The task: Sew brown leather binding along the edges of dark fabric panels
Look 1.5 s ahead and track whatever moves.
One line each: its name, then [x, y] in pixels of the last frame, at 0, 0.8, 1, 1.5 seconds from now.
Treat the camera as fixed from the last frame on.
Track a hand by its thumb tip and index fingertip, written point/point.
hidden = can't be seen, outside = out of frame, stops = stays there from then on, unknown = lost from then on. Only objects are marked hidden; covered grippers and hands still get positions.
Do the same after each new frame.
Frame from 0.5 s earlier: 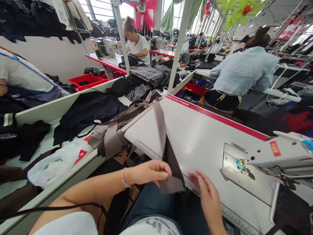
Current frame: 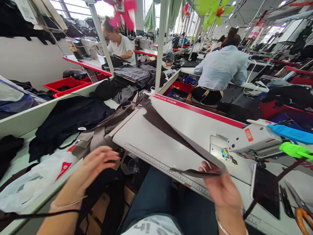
dark brown fabric panel: [179, 138] [170, 143] [163, 138] [125, 62]
left hand: [103, 157]/[110, 155] [132, 123]/[128, 116] [128, 119]/[127, 116] [130, 118]/[132, 112]
right hand: [220, 170]/[212, 166] [215, 174]/[205, 164] [192, 148]/[185, 147] [147, 57]/[147, 55]

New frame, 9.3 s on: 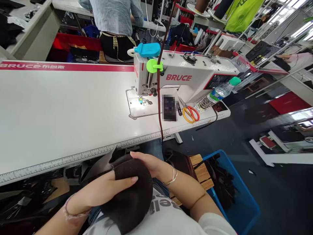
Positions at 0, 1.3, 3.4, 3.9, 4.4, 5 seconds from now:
dark brown fabric panel: [132, 196] [130, 177] [133, 177] [119, 168] [115, 174] [114, 189]

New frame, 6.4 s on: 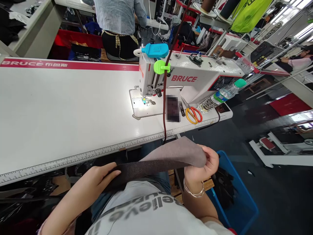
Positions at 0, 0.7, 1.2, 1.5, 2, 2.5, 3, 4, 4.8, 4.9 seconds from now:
dark brown fabric panel: [156, 163] [139, 160] [118, 126] [94, 123] [121, 129] [127, 135] [131, 137] [132, 120] [130, 119] [130, 119]
brown leather binding strip: [164, 123] [164, 123] [164, 123] [164, 123] [164, 123] [164, 123] [163, 126] [169, 124] [185, 147] [179, 149]
left hand: [122, 172]/[117, 178] [136, 162]/[141, 143] [110, 141]/[117, 138] [105, 142]/[112, 135] [131, 142]/[132, 138] [126, 117]/[106, 97] [128, 121]/[125, 108] [140, 141]/[142, 142] [134, 130]/[138, 130] [134, 129]/[138, 129]
right hand: [198, 154]/[199, 149] [148, 152]/[139, 149] unknown

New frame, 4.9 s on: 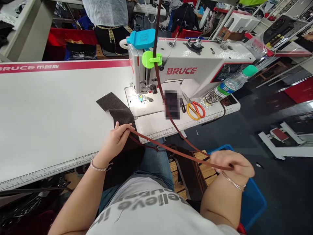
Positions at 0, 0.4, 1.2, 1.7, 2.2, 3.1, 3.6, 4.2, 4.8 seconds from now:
brown leather binding strip: [176, 152] [133, 136] [164, 145] [129, 134] [140, 137] [139, 143] [157, 148] [132, 137] [134, 142]
left hand: [129, 131]/[134, 130] [130, 132]/[135, 134] [128, 132]/[132, 134] [129, 134]/[133, 133] [130, 138]/[129, 140] [130, 135]/[137, 132] [128, 135]/[136, 133] [131, 139]/[135, 135] [128, 135]/[132, 136]
right hand: [233, 162]/[214, 164] [134, 140]/[129, 134] [206, 155]/[200, 154] [128, 137]/[130, 137] [148, 140]/[149, 143] [150, 150]/[151, 152] [187, 159]/[187, 163] [130, 139]/[130, 142] [142, 145]/[139, 147]

